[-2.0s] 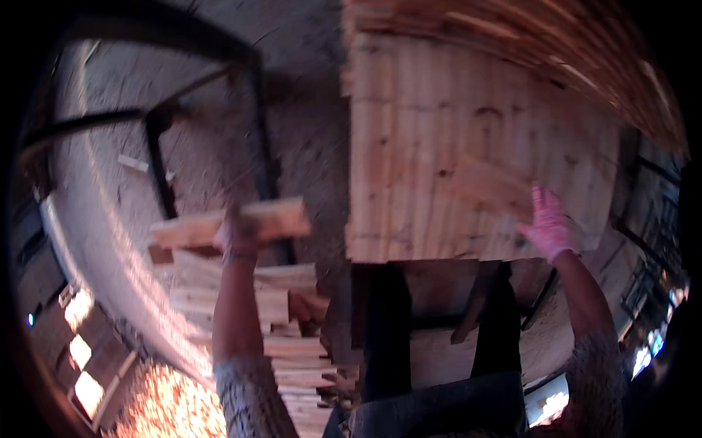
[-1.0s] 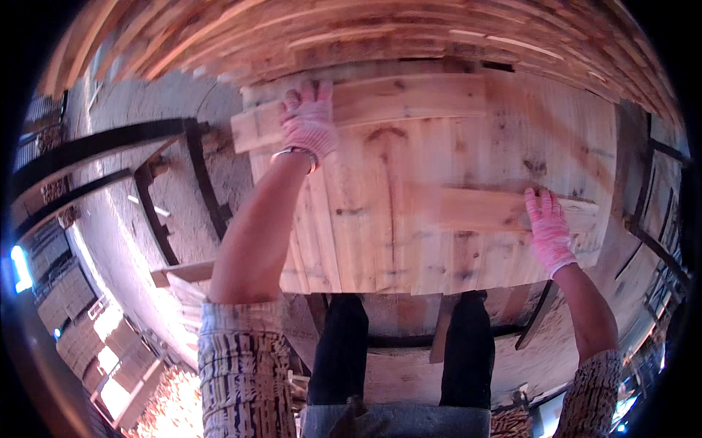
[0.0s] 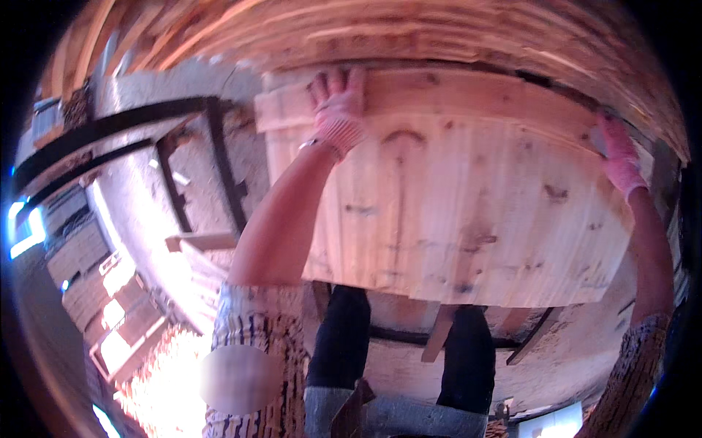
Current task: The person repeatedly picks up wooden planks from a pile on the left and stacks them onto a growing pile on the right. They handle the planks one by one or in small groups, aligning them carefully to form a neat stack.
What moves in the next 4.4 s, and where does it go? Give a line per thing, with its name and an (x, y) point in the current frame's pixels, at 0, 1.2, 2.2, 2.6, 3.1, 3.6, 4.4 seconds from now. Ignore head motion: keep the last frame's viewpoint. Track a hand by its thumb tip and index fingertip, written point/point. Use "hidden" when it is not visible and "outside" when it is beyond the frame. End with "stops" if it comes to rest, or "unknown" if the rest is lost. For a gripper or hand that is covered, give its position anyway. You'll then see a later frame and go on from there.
wooden plank: (576, 120) (601, 155) stops
long knotty wooden plank: hidden (230, 284) (350, 301) (389, 276) (393, 270) (399, 290) (370, 277)
wooden plank: hidden (194, 280) (329, 368) (540, 264) (556, 297) (542, 348) hidden
left hand: (363, 108)/(361, 70) (234, 268)/(221, 298) (330, 368)/(299, 324) (366, 279)/(378, 259) (352, 273)/(364, 247) (382, 299)/(385, 270) (251, 317)/(249, 332)
right hand: (610, 154)/(601, 112) (272, 306)/(276, 293) (419, 320)/(443, 251) (554, 281)/(572, 239) (566, 299)/(579, 265) (563, 323)/(571, 290) (235, 305)/(244, 268)

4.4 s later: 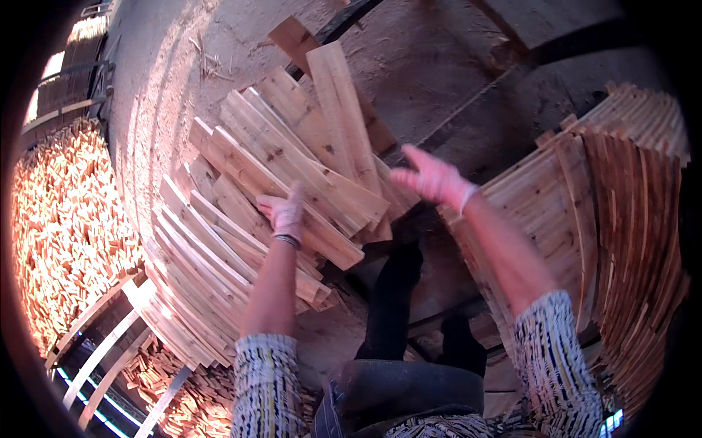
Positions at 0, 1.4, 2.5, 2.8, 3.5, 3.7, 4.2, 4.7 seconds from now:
bundle of wooden planks: (307, 159) (323, 177) (550, 280) (528, 241) (526, 193) (522, 173) (507, 139) (512, 145)
wooden plank: hidden hidden (567, 302) (549, 308) (561, 304) stops
wooden plank: hidden hidden hidden (546, 283) (546, 283) (551, 240) (531, 215) (533, 215)
left hand: (297, 184)/(257, 197) (305, 196)/(301, 195) (553, 288)/(547, 271) (531, 250)/(529, 233) (519, 215)/(525, 175) (513, 192)/(521, 152) (504, 149)/(503, 110) (499, 153)/(503, 126)
right hand: (394, 178)/(409, 148) (344, 196)/(372, 175) (548, 320)/(548, 326) (539, 321)/(542, 326) (535, 283)/(559, 286) (542, 242)/(560, 244) (529, 216)/(545, 218) (533, 221)/(549, 223)

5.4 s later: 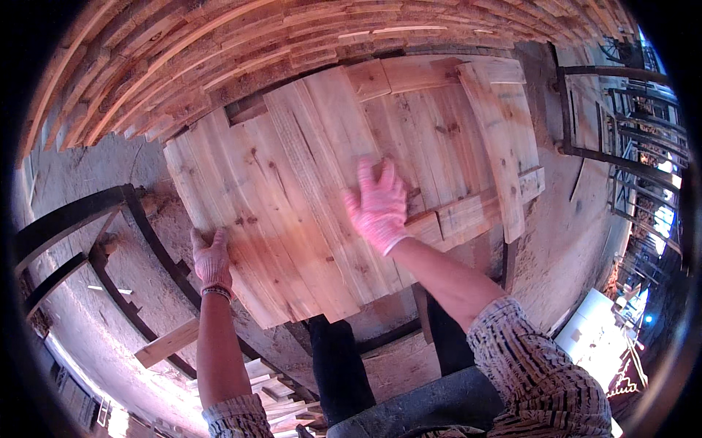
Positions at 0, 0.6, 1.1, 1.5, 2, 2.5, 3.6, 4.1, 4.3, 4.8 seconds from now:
bundle of wooden planks: (214, 224) (232, 244) stops
wooden plank: (494, 148) (494, 148) (497, 145) (401, 149) (420, 154) hidden hidden hidden hidden hidden
brownish wooden plank: (170, 342) (170, 342) (170, 342) (170, 342) (170, 342) (170, 342) (174, 400) (216, 404) (216, 408) (213, 383)
bundle of wooden planks: hidden hidden hidden hidden hidden (230, 385) (230, 385) (225, 383) (230, 389) (215, 375)
left hand: (217, 227)/(200, 224) (216, 226)/(205, 215) (292, 236)/(228, 226) (304, 234)/(237, 226) (311, 238)/(235, 231) (301, 267)/(260, 241) (186, 405)/(187, 396) (254, 387)/(243, 406) (245, 391)/(243, 409) (239, 364)/(238, 381)
right hand: (354, 191)/(376, 154) (351, 198)/(371, 152) (489, 164)/(513, 134) (393, 179)/(424, 138) (409, 170)/(430, 136) (252, 213)/(242, 174) (256, 186)/(246, 153) (252, 387)/(241, 358) (254, 390)/(250, 374) (243, 369)/(246, 348)

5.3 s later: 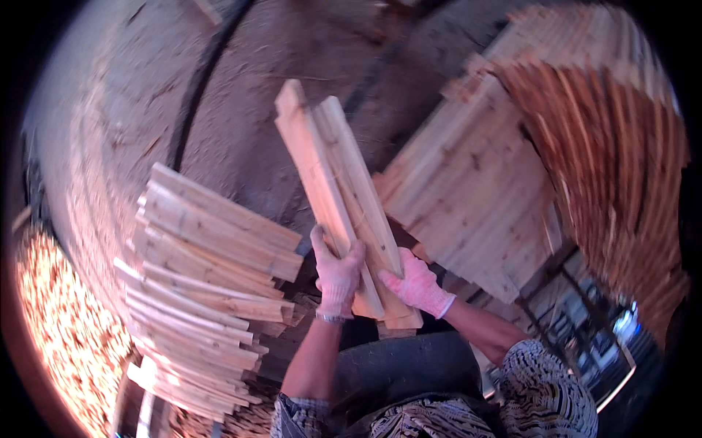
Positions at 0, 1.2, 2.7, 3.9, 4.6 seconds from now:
brownish wooden plank: (326, 197) (536, 244) (536, 244) hidden hidden
bundle of wooden planks: (362, 208) (529, 245) (540, 264) hidden hidden
left hand: (360, 243)/(325, 228) (443, 217)/(443, 173) (474, 249)/(489, 220) (264, 331)/(245, 334) (238, 307)/(207, 314)
right hand: (377, 275)/(393, 253) (512, 252)/(526, 250) (526, 258)/(531, 257) (370, 315)/(366, 295) (269, 323)/(279, 303)

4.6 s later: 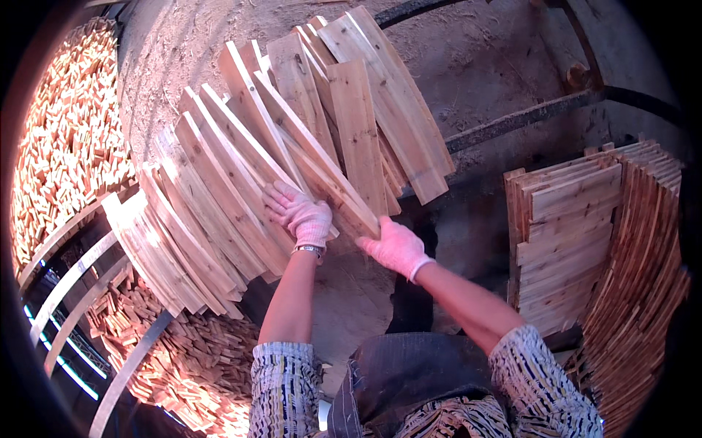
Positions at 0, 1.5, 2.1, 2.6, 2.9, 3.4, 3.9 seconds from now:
bundle of wooden planks: (316, 159) (535, 319) (541, 316) (547, 315) (554, 314) (550, 335) (543, 332)
long knotty wooden plank: (263, 153) (551, 288) (551, 270) (542, 249) (537, 232) (537, 242) (548, 250)
left hand: (318, 200)/(274, 184) (546, 302)/(541, 280) (541, 280)/(553, 254) (532, 265)/(551, 232) (519, 254)/(536, 226) (524, 259)/(541, 226) (532, 267)/(555, 239)
right hand: (362, 236)/(380, 224) (523, 335)/(530, 327) (530, 331)/(531, 327) (537, 316)/(545, 322) (546, 314)/(556, 320) (538, 336)/(546, 338) (537, 333)/(541, 336)

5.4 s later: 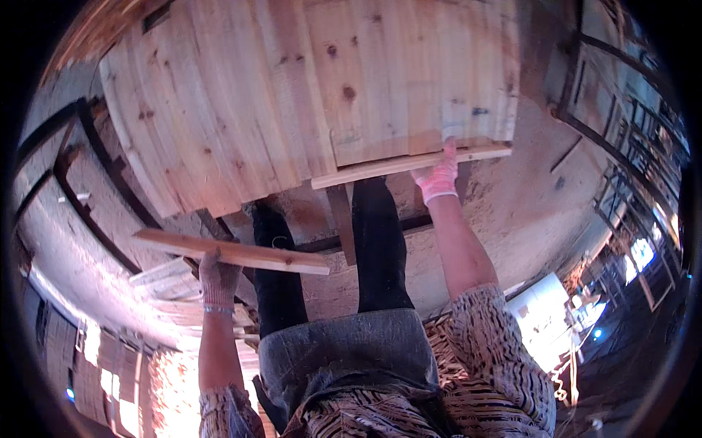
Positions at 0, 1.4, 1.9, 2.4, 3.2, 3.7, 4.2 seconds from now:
long knotty wooden plank: (230, 253) (200, 109) (196, 31) (183, 36) (177, 16) stops
wooden plank: (415, 164) (427, 96) (427, 96) outside outside stops
wooden plank: hidden hidden hidden hidden (181, 310) (191, 312) (148, 277)
left hand: (213, 249)/(219, 238) (205, 134)/(162, 97) (212, 49)/(187, 14) (199, 44)/(181, 13) (228, 267)/(216, 276) (211, 297)/(210, 308) (169, 288)/(173, 281)
right hand: (453, 143)/(434, 140) (436, 120)/(435, 72) (444, 124)/(438, 79) outside (385, 145)/(375, 108) (308, 231)/(301, 204) (183, 268)/(185, 237)

